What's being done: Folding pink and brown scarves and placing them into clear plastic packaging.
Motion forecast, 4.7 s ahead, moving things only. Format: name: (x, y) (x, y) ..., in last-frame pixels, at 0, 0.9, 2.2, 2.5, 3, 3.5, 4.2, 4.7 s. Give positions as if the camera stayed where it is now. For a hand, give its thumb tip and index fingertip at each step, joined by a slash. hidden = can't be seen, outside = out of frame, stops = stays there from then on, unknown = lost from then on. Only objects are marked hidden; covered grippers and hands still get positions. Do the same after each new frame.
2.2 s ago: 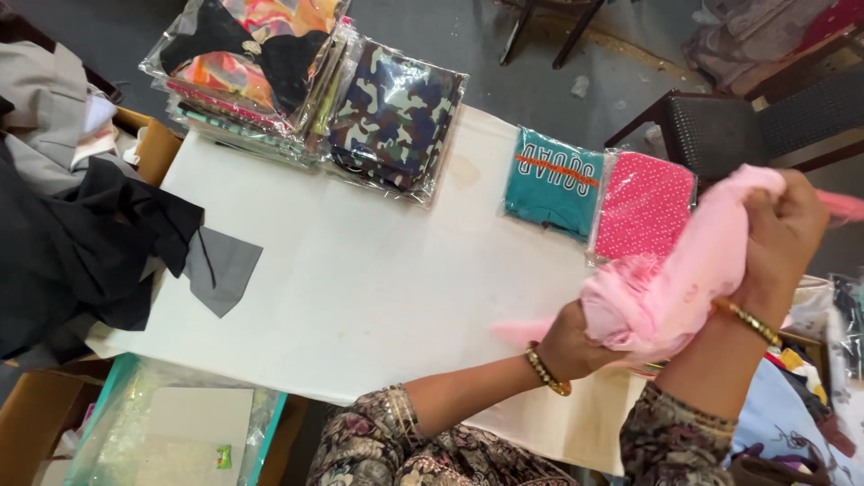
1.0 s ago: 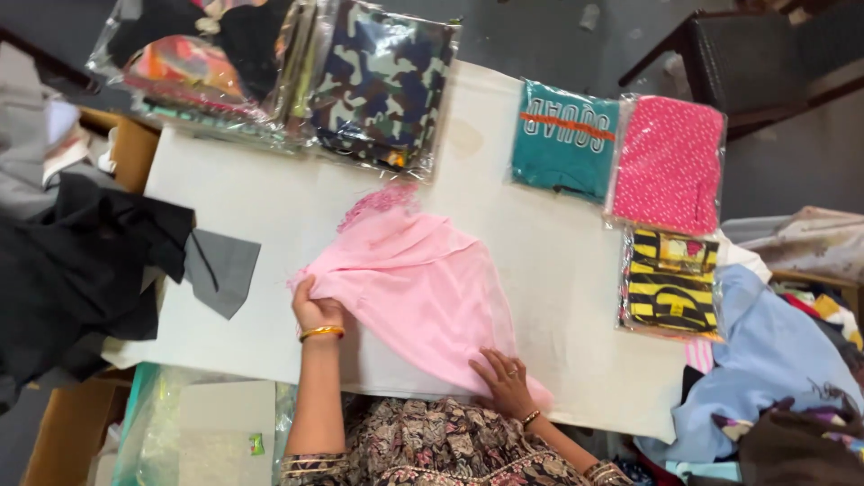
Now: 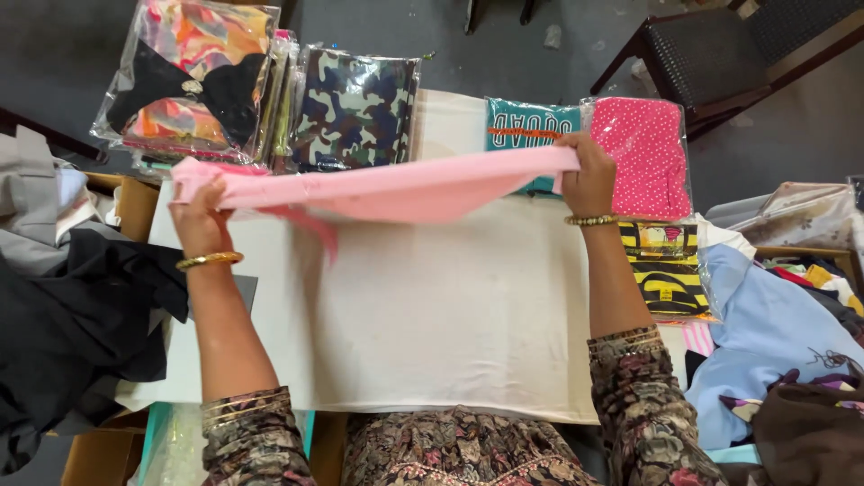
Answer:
pink fringed scarf: (385, 192) (420, 293) (408, 301) (407, 296) (424, 299) (431, 300) (429, 300) (404, 293)
left hand: (219, 187)/(197, 176) (351, 351)/(348, 348) (382, 335)/(371, 314) (378, 321)/(375, 305) (416, 257)/(411, 251) (423, 289)/(419, 263) (425, 291)/(421, 260) (430, 300)/(425, 264)
right hand: (573, 155)/(563, 146) (584, 322)/(571, 314) (424, 241)/(423, 244) (436, 270)/(433, 268) (452, 262)/(445, 260) (477, 253)/(476, 248) (540, 321)/(551, 326) (460, 324)/(464, 312)

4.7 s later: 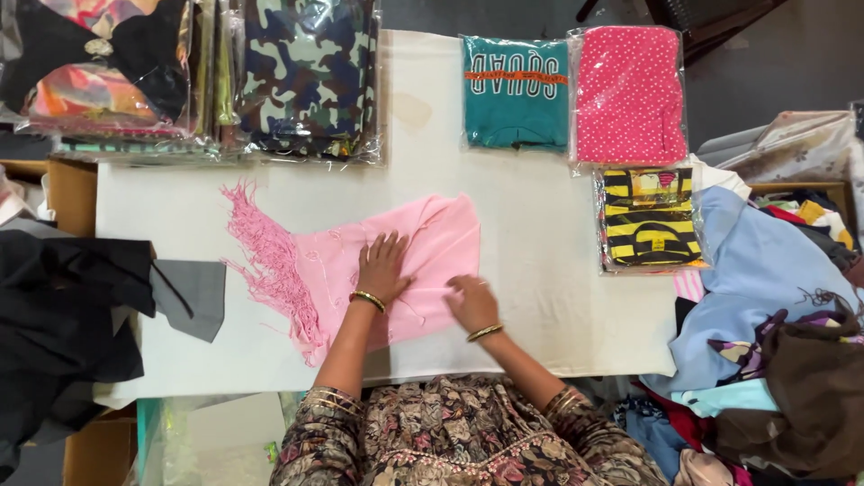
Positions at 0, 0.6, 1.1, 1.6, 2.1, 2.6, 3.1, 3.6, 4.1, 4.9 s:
pink fringed scarf: (385, 270) (375, 273) (378, 275) (376, 276) (373, 275) (371, 279) (360, 281) (350, 292) stops
left hand: (413, 275)/(405, 236) (398, 326)/(403, 318) (396, 340)/(401, 332) (389, 336)/(388, 332) (401, 333)/(405, 327) (491, 339)/(499, 305) (463, 326)/(457, 326) (413, 336)/(392, 329) (383, 352)/(365, 344) (354, 374)/(356, 341)
right hand: (445, 298)/(449, 285) (486, 308)/(485, 305) (479, 313)/(469, 302) (479, 302)/(485, 280) (470, 284)/(493, 256) (456, 231)/(475, 204) (416, 224)/(414, 202) (389, 232)/(365, 219) (347, 243)/(339, 236) (395, 360)/(376, 340)

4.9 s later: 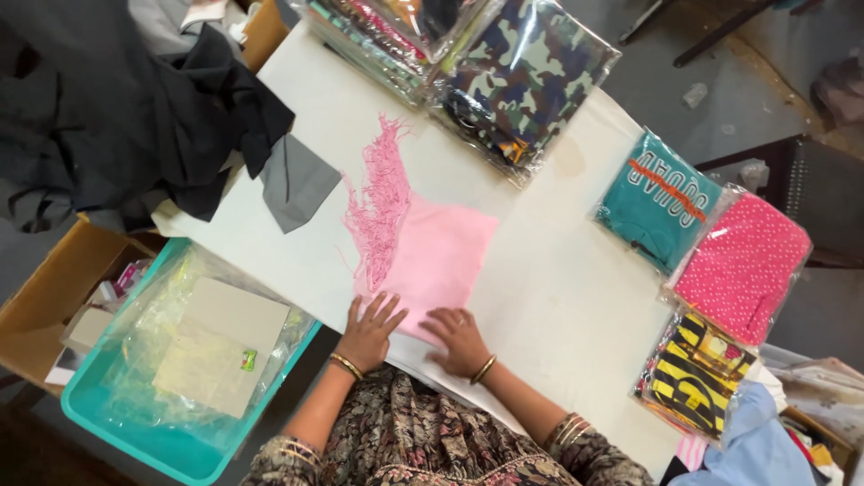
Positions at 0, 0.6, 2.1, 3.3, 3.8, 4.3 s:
pink fringed scarf: (425, 263) (422, 254) (425, 220) (569, 274) (478, 205) (353, 19)
left hand: (383, 333)/(406, 307) (387, 310)/(400, 295) (455, 233)/(469, 213) (571, 274)/(586, 259) (463, 181)/(470, 165) outside
right hand: (429, 345)/(425, 317) (435, 334)/(423, 309) (463, 227)/(472, 212) (564, 299)/(569, 285) (495, 219)/(500, 196) (377, 64)/(387, 46)

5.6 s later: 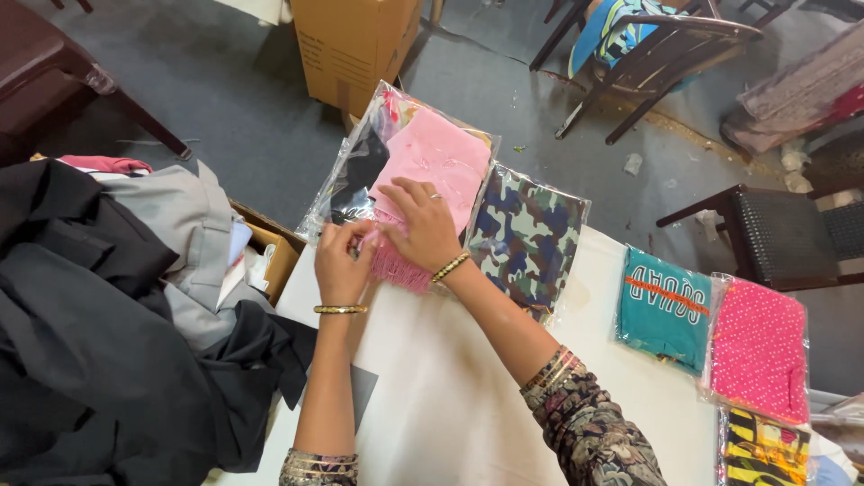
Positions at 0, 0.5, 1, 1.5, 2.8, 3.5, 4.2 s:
left hand: (368, 240)/(365, 233) (357, 233)/(360, 226) (385, 228)/(385, 226) (397, 264)/(390, 265) (393, 209)/(405, 192) (392, 237)/(387, 233) (388, 162)/(382, 155)
right hand: (386, 225)/(383, 187) (389, 206)/(391, 198) (421, 201)/(422, 198) (411, 202)/(403, 189) (432, 191)/(431, 178) (440, 187)/(437, 176) (407, 188)/(402, 165)

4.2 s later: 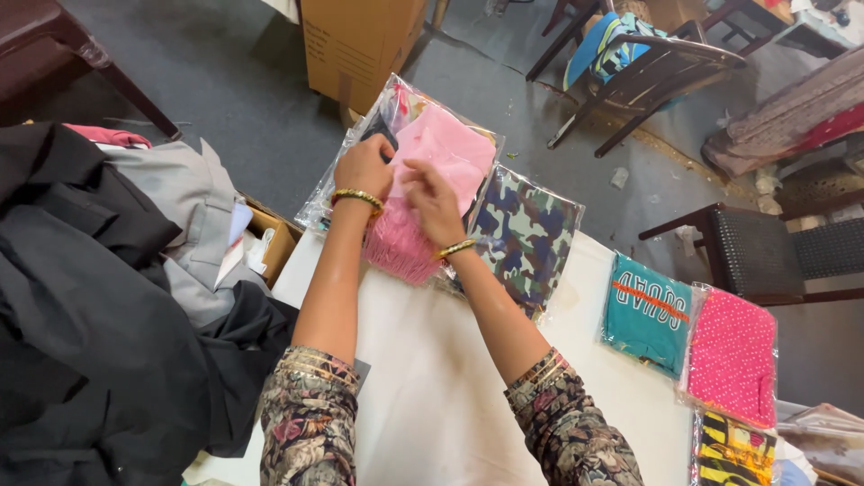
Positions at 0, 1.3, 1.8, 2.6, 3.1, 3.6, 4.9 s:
left hand: (393, 163)/(388, 156) (452, 171)/(453, 135) (448, 173)/(443, 134) (387, 222)/(400, 209) (347, 250)/(355, 236) (342, 219)/(348, 198) outside
right hand: (412, 191)/(408, 167) (395, 257)/(393, 229) (425, 355)/(418, 339) (455, 426)/(472, 377) (455, 427)/(470, 380) (455, 428)/(470, 379) (534, 458)/(545, 431)

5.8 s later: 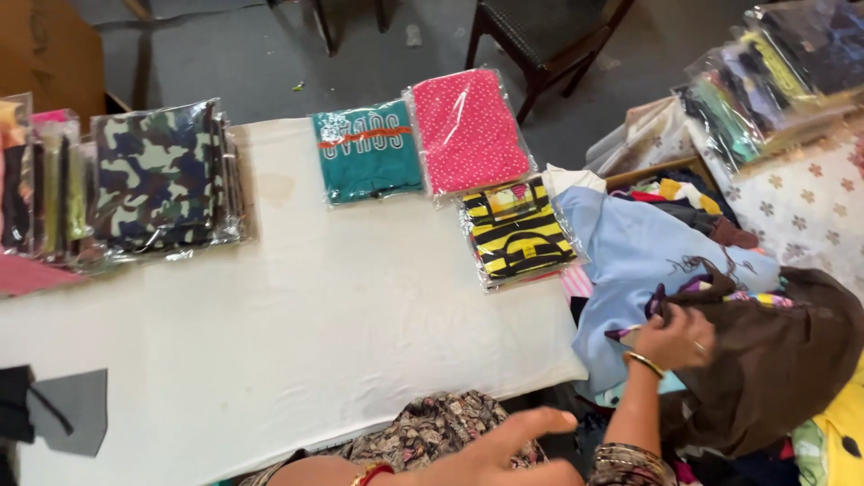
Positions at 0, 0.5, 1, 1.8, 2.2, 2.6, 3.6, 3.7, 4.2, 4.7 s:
sheer brown scarf: (763, 358) (742, 340) (738, 339) (316, 309) (309, 314) (324, 320) (330, 330) (329, 327) (304, 310) (257, 25)
left hand: (540, 478)/(565, 458) (397, 389)/(407, 369) (388, 377)/(395, 356) (245, 365)/(229, 358) (318, 367)/(308, 354) (200, 393)/(190, 390) (225, 417)/(191, 404) (213, 414)/(210, 399) (121, 349)/(127, 330) outside
right hand: (655, 319)/(665, 312) (740, 365)/(759, 372) (742, 340)/(760, 339) (421, 359)/(413, 338) (384, 339)/(367, 320) (444, 300)/(439, 291) (447, 316)/(435, 307) (453, 305)/(440, 295) (488, 239)/(483, 230) outside

